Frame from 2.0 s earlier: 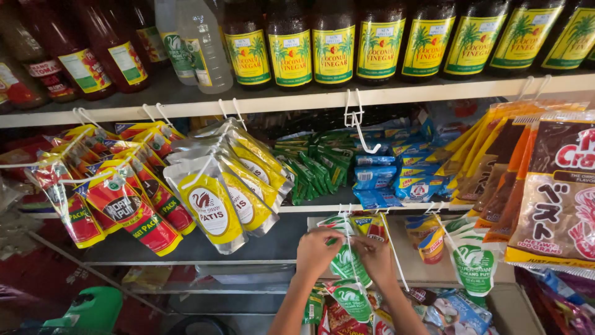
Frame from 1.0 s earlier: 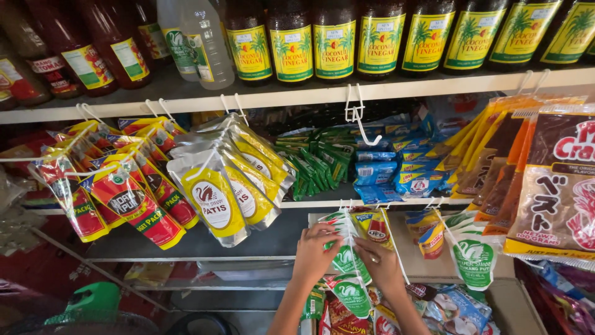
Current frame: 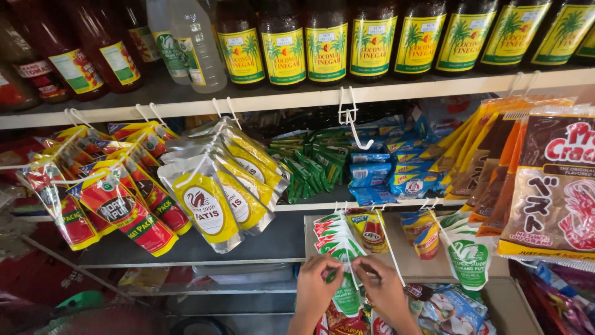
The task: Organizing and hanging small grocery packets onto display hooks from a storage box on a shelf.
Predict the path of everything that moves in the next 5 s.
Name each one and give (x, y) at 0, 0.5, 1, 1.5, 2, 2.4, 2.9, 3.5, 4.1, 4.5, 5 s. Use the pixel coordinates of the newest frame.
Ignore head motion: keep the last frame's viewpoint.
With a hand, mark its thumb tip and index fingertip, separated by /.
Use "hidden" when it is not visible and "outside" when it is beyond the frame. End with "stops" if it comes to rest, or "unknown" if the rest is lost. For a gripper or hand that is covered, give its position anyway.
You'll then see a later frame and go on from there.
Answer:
green and white vinegar pouch with red corner: (345, 291) (344, 283) (346, 283) (338, 279) stops
green and white vinegar pouch with red corner: hidden hidden hidden outside outside outside outside outside outside (352, 334) (350, 329)
left hand: (341, 270)/(336, 267) (339, 256)/(335, 255) (341, 262)/(338, 257) (365, 321)/(345, 315) outside outside outside outside outside/(357, 331) outside/(340, 305) (347, 333)/(341, 304)
right hand: (356, 269)/(355, 262) (354, 253)/(352, 248) (355, 256)/(355, 250) (393, 310)/(390, 305) outside outside outside outside outside/(375, 319) (362, 324)/(360, 299) (360, 321)/(359, 294)

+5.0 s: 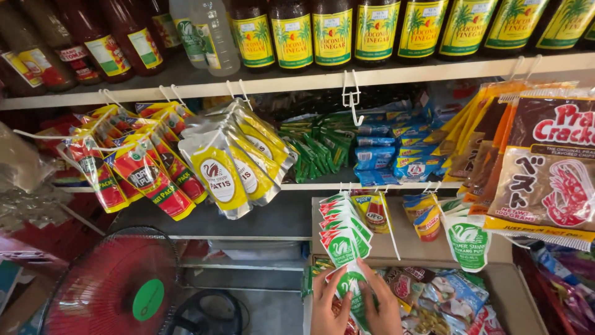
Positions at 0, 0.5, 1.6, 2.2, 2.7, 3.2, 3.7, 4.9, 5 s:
green and white vinegar pouch with red corner: (351, 290) (349, 283) (351, 257) stops
green and white vinegar pouch with red corner: outside outside outside outside outside outside outside (530, 286) (531, 281)
left hand: (349, 295)/(344, 269) (347, 288)/(342, 262) outside/(348, 327) outside outside outside outside (545, 320)/(521, 270) (549, 313)/(526, 264)
right hand: (361, 285)/(361, 262) (359, 281)/(357, 256) outside outside outside outside outside (545, 289)/(558, 250) (546, 281)/(558, 241)

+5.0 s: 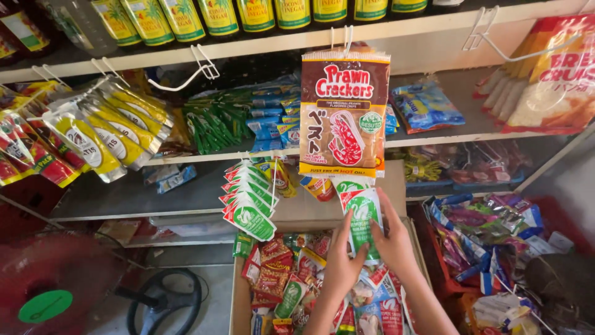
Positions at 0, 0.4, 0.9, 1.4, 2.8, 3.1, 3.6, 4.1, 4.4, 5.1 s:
green and white vinegar pouch with red corner: (363, 224) (362, 223) (362, 220) (359, 202) (357, 191) stops
green and white vinegar pouch with red corner: (292, 296) (292, 296) (292, 296) (292, 296) (289, 299) (284, 298) (332, 290) (360, 261) (369, 231) (366, 222)
left hand: (365, 246)/(350, 209) (367, 244)/(349, 208) (367, 242)/(349, 209) (357, 237)/(347, 211) (280, 328)/(283, 321) (286, 304)/(284, 301) (333, 294)/(332, 292) (366, 267)/(352, 237) (377, 236)/(359, 205) (373, 228)/(357, 199)
right hand: (372, 223)/(380, 190) (373, 223)/(378, 191) (370, 221)/(375, 190) (367, 223)/(377, 193) (292, 322)/(291, 312) (299, 322)/(294, 313) (355, 275)/(352, 271) (373, 236)/(374, 224) (382, 198)/(380, 193) (376, 198)/(377, 189)

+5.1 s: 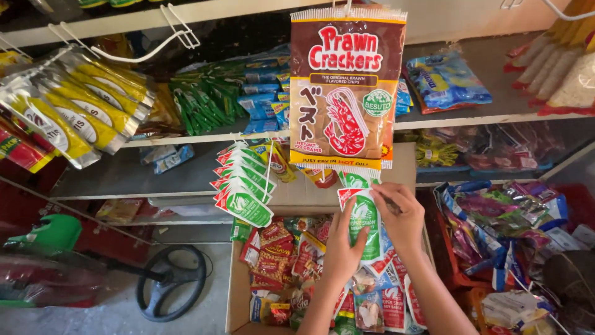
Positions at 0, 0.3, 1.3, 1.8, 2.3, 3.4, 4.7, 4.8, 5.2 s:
green and white vinegar pouch with red corner: (362, 222) (360, 222) (359, 197) (347, 185) stops
green and white vinegar pouch with red corner: hidden hidden hidden hidden hidden (334, 303) (361, 224) stops
left hand: (369, 228)/(353, 196) (368, 227)/(353, 196) (357, 223)/(348, 194) (320, 320)/(326, 313) outside/(316, 331) (327, 309)/(321, 297) (358, 228)/(342, 195) (358, 227)/(341, 192) (360, 225)/(342, 190)
right hand: (375, 195)/(376, 185) (371, 197)/(373, 184) (376, 214)/(386, 182) (338, 318)/(327, 308) outside/(314, 334) (353, 286)/(352, 276) (371, 197)/(372, 185) stops

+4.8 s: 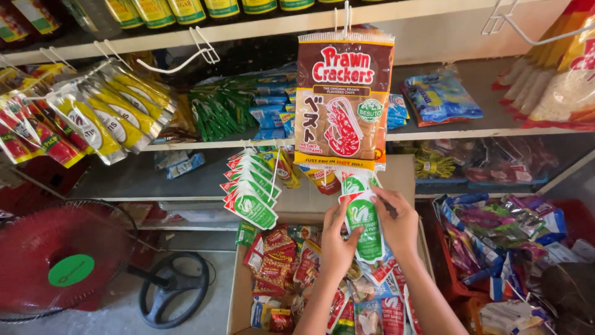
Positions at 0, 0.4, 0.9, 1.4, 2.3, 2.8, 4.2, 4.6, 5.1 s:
green and white vinegar pouch with red corner: (364, 224) (364, 223) (361, 215) (358, 192) stops
white vinegar pouch with green swan label: outside outside outside outside outside (343, 334) (346, 329) (342, 326) (329, 318)
small red seasoning sachet: (332, 311) (332, 311) (332, 311) (332, 311) (301, 290) (273, 274) stops
left hand: (362, 228)/(347, 195) (363, 227)/(347, 194) (359, 225)/(346, 192) (340, 281)/(337, 262) (288, 317)/(282, 310) outside outside/(344, 319) outside (321, 314)/(324, 310)
right hand: (375, 201)/(375, 189) (374, 200)/(373, 187) (372, 200)/(369, 185) (372, 273)/(369, 253) (298, 314)/(302, 298) outside/(336, 327) outside outside/(347, 334) (345, 308)/(344, 305)

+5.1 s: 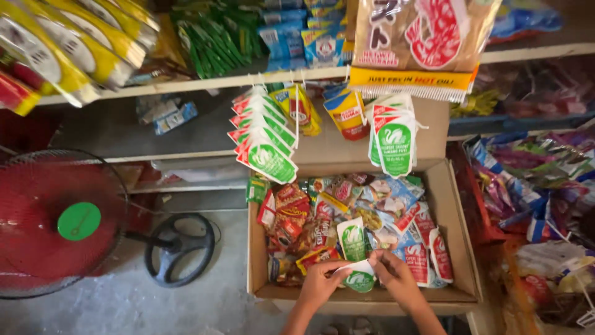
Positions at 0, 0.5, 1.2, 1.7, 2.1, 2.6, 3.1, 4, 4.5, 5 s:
white vinegar pouch with green swan label: (359, 275) (348, 272) (398, 209) (418, 172) (415, 168) (408, 166) (402, 163) (396, 160) stops
left hand: (349, 271)/(351, 267) (343, 252)/(347, 247) (391, 187)/(395, 177) (405, 154)/(387, 130) (404, 151)/(387, 129) (397, 148)/(387, 134) (372, 162)/(352, 150) (353, 280)/(354, 272) (355, 280)/(360, 260) (355, 266)/(354, 254)
right hand: (372, 263)/(370, 260) (374, 252)/(374, 243) (423, 179)/(418, 167) (429, 145)/(425, 134) (426, 141)/(421, 130) (416, 139)/(414, 131) (423, 160)/(427, 153) (366, 284)/(364, 277) (370, 282)/(368, 255) (375, 288)/(375, 272)

